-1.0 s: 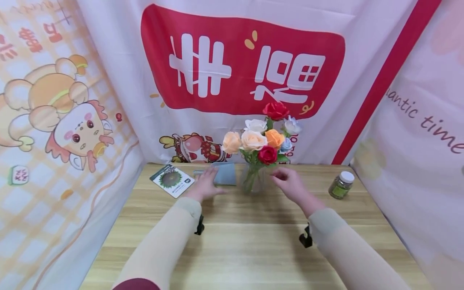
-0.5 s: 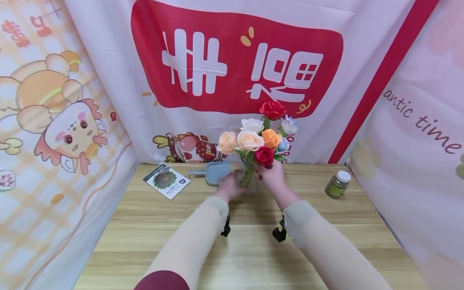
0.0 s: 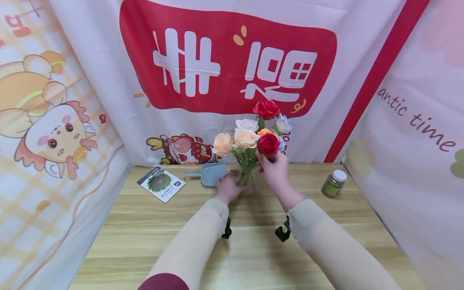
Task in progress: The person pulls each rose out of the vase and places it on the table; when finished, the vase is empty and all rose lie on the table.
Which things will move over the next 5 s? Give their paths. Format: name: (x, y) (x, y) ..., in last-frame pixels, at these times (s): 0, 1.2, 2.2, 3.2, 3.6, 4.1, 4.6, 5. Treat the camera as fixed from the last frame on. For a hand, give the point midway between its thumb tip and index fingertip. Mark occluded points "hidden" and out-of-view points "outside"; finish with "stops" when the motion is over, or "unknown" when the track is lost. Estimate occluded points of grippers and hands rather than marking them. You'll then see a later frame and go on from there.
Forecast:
small red rose: (268, 145) (314, 157) (316, 188) stops
small light blue rose: (281, 143) (281, 143) (281, 143) (273, 150) (281, 134) (335, 111) (329, 137) (303, 172)
right hand: (255, 152) (310, 175) (313, 194) (263, 158) (270, 142) (312, 116) (316, 149) (299, 183)

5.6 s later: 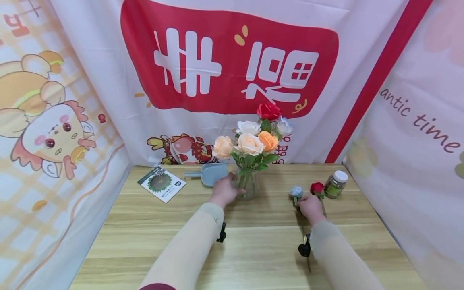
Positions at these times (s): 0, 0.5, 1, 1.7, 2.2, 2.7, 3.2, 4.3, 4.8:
cream rose: (250, 145) (250, 145) (250, 145) (249, 152) (251, 146) (249, 149) (254, 158) (266, 140) (327, 104)
right hand: (295, 202) (294, 193) (246, 170) (248, 161) (253, 158) (253, 157) (251, 165) (262, 141) (295, 120)

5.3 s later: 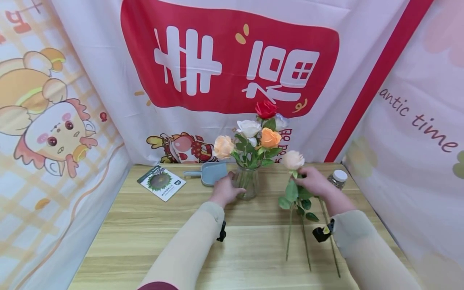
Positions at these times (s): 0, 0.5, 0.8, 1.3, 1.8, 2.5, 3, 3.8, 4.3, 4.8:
cream rose: (293, 161) (279, 183) (273, 189) (272, 186) stops
orange rose: (270, 139) (270, 139) (270, 139) (270, 139) (269, 138) (272, 130) (291, 112) (260, 178) (254, 199) (253, 204)
right hand: (288, 179) (278, 199) (276, 204) (271, 179) (255, 155) (260, 145) (277, 129) (259, 197) (252, 215) (256, 200)

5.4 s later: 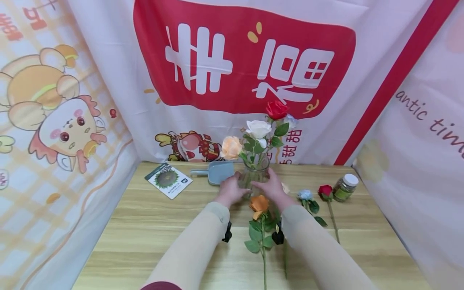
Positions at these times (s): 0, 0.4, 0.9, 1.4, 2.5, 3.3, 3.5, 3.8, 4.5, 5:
peach rose: (231, 147) (231, 147) (232, 148) (238, 137) (251, 131) (247, 123) (251, 123) (251, 131) (253, 129) (226, 89)
left hand: (243, 183) (244, 183) (238, 153) (242, 145) (250, 142) (251, 134) (252, 134) (252, 140) (254, 144) (238, 110)

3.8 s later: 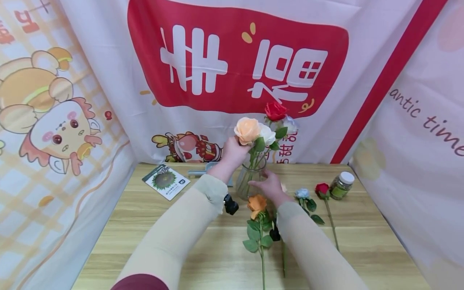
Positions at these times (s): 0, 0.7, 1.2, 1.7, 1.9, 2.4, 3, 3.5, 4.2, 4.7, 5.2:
peach rose: (247, 130) (248, 129) (219, 89) (202, 157) (215, 181) (224, 201) stops
white rose: (266, 135) (266, 135) (266, 135) (266, 135) (266, 135) (266, 135) (266, 135) (266, 135) (272, 149) (252, 118) (208, 95)
left hand: (248, 140) (250, 143) (232, 110) (207, 174) (215, 198) (223, 216) (224, 177) (256, 159) (260, 165) (251, 142) (227, 130)

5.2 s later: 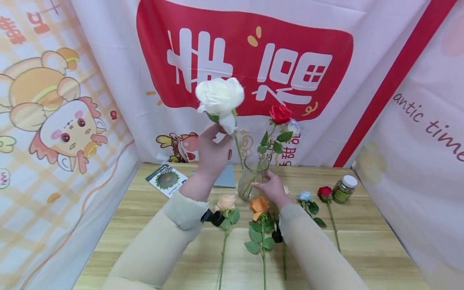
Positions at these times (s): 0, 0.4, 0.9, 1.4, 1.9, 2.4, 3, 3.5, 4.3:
white rose: (220, 97) (201, 129) (202, 183) (197, 196) stops
white rose with blue tint: (293, 127) (293, 127) (293, 127) (293, 127) (293, 127) (293, 127) (293, 127) (295, 128) (264, 69)
left hand: (232, 131) (207, 162) (196, 210) (192, 220) (193, 208) (224, 169) (262, 160) (262, 162) (250, 131)

